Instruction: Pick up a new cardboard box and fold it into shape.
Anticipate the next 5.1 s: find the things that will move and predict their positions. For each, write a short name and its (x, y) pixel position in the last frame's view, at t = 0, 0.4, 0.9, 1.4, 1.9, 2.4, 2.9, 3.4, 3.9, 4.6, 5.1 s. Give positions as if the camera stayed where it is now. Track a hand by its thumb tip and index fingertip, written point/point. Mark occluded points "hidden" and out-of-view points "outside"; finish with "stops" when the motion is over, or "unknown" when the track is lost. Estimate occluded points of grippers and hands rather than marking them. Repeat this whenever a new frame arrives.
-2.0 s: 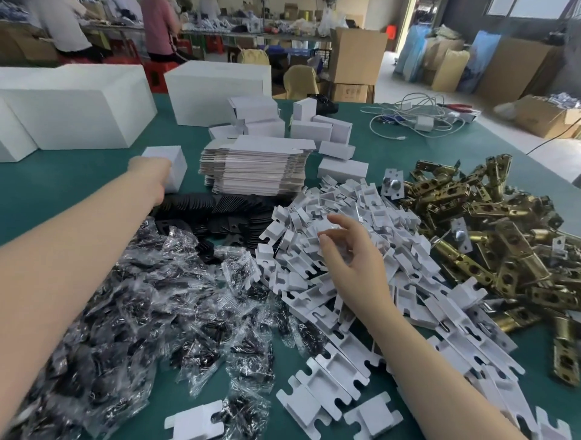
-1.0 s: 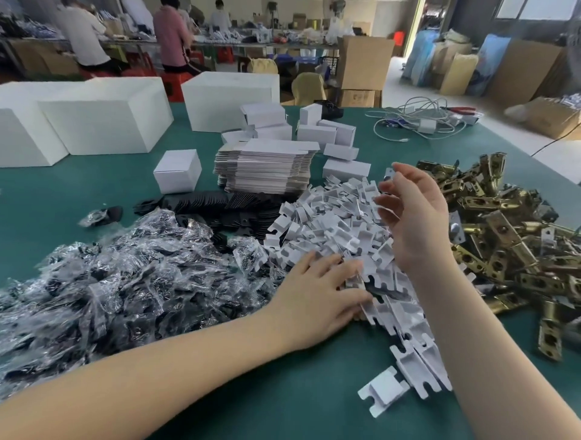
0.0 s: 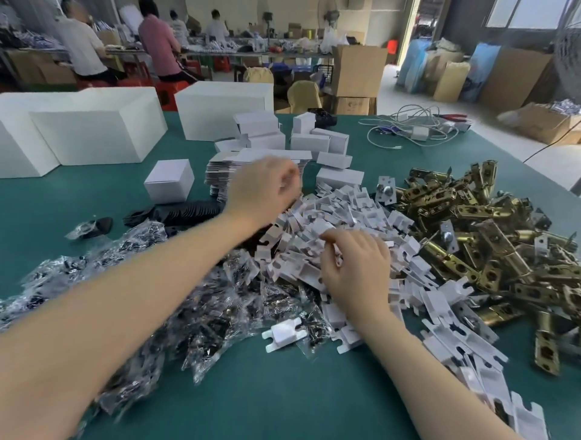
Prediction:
white folding cardboard box: (272, 154) (275, 157) (263, 130) (302, 252) (301, 246) (288, 265) (281, 276) (292, 279) (299, 284) (294, 272) (319, 294)
left hand: (298, 174)/(296, 179) (264, 163)/(255, 159) (272, 159)/(267, 133) (295, 278)/(304, 242) (285, 257)/(295, 238) (267, 244)/(312, 254) (280, 262)/(309, 254) (304, 288)/(307, 251) (280, 259)/(312, 258) (286, 260)/(293, 244) (318, 289)/(320, 267)
right hand: (327, 246)/(321, 240) (331, 247)/(324, 240) (359, 221)/(350, 213) (347, 275)/(340, 247) (328, 288)/(328, 258) (326, 298)/(315, 270) (325, 291)/(327, 280) (333, 300)/(325, 267) (338, 291)/(334, 264) (337, 279)/(344, 251) (342, 261)/(324, 275)

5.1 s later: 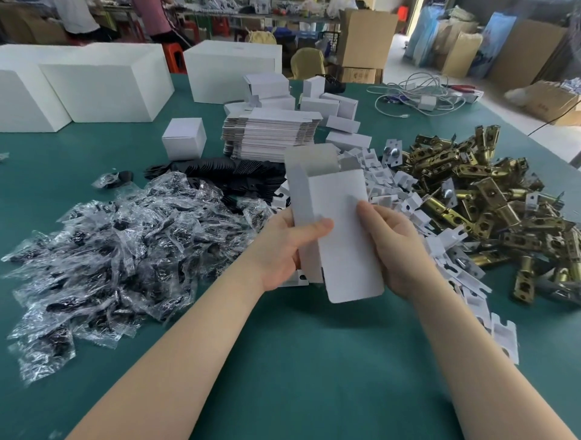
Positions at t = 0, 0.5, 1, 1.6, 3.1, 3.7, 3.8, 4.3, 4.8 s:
white folding cardboard box: (336, 224) (335, 224) (351, 229) (338, 197) (335, 256) (336, 261) (335, 261) (339, 271) (337, 273)
left hand: (334, 223)/(334, 209) (322, 218)/(327, 214) (333, 234)/(337, 218) (317, 181)/(324, 179) (324, 206)/(328, 211) (324, 203)/(315, 175) (323, 204)/(316, 179) (330, 203)/(340, 202) (330, 218)/(335, 209)
right hand: (356, 200)/(339, 213) (357, 206)/(351, 228) (375, 199)/(370, 225) (346, 214)/(367, 178) (354, 204)/(351, 218) (352, 208)/(364, 182) (352, 207)/(357, 189) (347, 210)/(349, 210) (342, 215)/(344, 205)

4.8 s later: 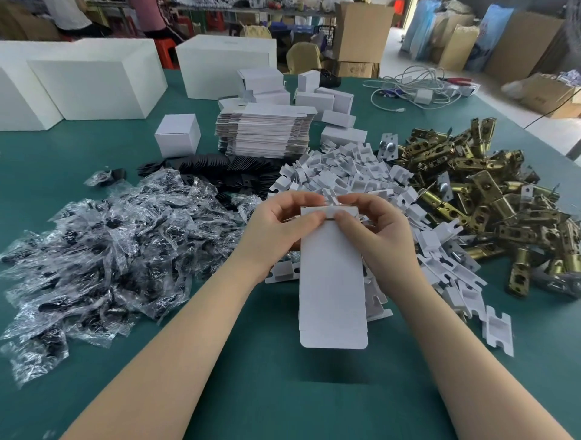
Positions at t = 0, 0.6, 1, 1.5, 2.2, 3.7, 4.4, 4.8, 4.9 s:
white folding cardboard box: (331, 268) (323, 266) (323, 259) (331, 245) (330, 249) (323, 246) (324, 256) (325, 260) (326, 261)
left hand: (324, 213)/(329, 203) (323, 193)/(327, 195) (326, 196)/(330, 183) (321, 190)/(322, 165) (318, 189)/(323, 185) (303, 177)/(315, 176) (301, 190)/(309, 189) (303, 193)/(310, 197) (304, 193)/(311, 199)
right hand: (336, 210)/(338, 199) (344, 200)/(344, 199) (349, 197)/(351, 196) (354, 194)/(361, 186) (351, 198)/(356, 193) (349, 203)/(355, 187) (340, 205)/(347, 180) (338, 208)/(348, 183) (337, 207)/(346, 185)

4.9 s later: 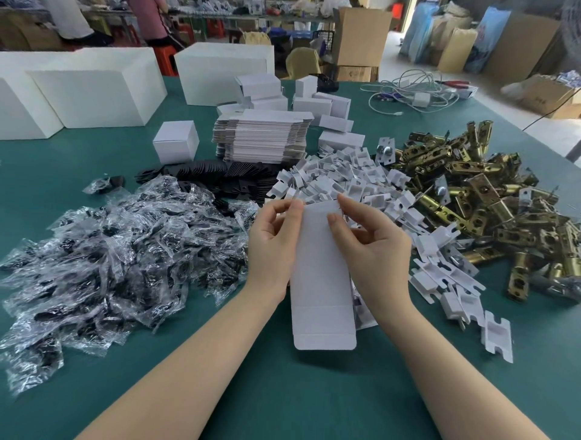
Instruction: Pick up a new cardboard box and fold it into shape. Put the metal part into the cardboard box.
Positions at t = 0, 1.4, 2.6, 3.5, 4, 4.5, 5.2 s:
white folding cardboard box: (321, 268) (294, 165) (389, 205) (325, 232) (330, 234) (331, 231) (316, 191)
brass door latch: hidden hidden hidden hidden hidden (475, 186) (444, 98)
left hand: (299, 200)/(306, 205) (294, 200)/(286, 189) (330, 267)/(335, 235) (316, 217)/(303, 190) (337, 258)/(330, 226) (339, 254)/(332, 220) (331, 216)/(316, 189)
right hand: (332, 213)/(340, 191) (326, 300)/(328, 258) (417, 187)/(404, 196) (332, 227)/(341, 196) (460, 168)/(473, 149) (467, 184)/(478, 183) (465, 57)/(468, 55)

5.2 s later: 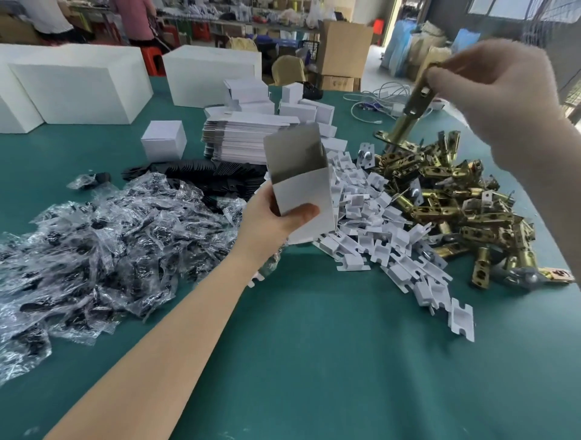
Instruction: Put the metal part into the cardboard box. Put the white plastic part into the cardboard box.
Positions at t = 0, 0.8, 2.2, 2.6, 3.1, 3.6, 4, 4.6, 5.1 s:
white folding cardboard box: (301, 189) (308, 200) (309, 197) (308, 197) (310, 193) (310, 197) (311, 196) (312, 191) (311, 198)
brass door latch: (413, 107) (313, 154) hidden hidden hidden hidden hidden hidden hidden
white plastic strike insert: (353, 262) (353, 262) (353, 262) (353, 262) (353, 262) (353, 262) (358, 275) (350, 260) (317, 159)
left hand: (315, 212)/(302, 186) (315, 215)/(304, 193) (314, 215)/(303, 195) (314, 215)/(303, 193) (315, 220)/(302, 173) (348, 274)/(355, 249) (352, 270)/(375, 259) (348, 263)/(368, 257) (320, 153)/(318, 147)
right hand: (430, 73)/(432, 71) (313, 130)/(314, 122) (339, 160)/(348, 180) (318, 246)/(325, 235) (302, 200)/(308, 174) (300, 209)/(302, 184) (302, 209)/(305, 190) (303, 209)/(306, 192) (299, 208)/(300, 186)

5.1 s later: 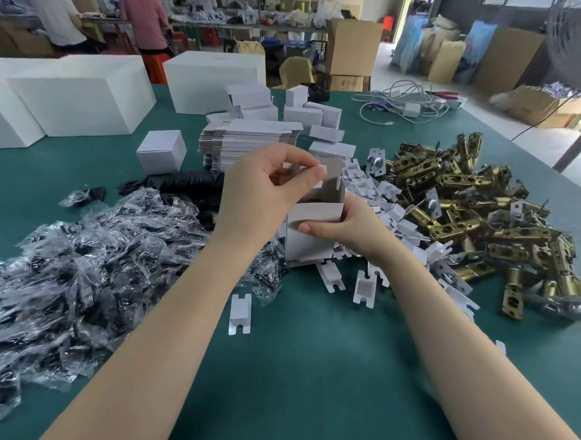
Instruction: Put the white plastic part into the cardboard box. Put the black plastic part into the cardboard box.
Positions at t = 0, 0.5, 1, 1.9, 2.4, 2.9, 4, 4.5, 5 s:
white plastic strike insert: (318, 176) (333, 191) hidden hidden hidden hidden hidden hidden hidden
black plastic plate: hidden hidden hidden hidden hidden hidden (254, 153) (287, 131) (325, 186)
left hand: (321, 169)/(320, 162) (333, 188)/(342, 175) (341, 187)/(337, 181) (227, 206)/(222, 196) (234, 193)/(221, 199) (236, 193)/(210, 194) (251, 152)/(252, 149) (291, 123)/(298, 120) (329, 180)/(341, 177)

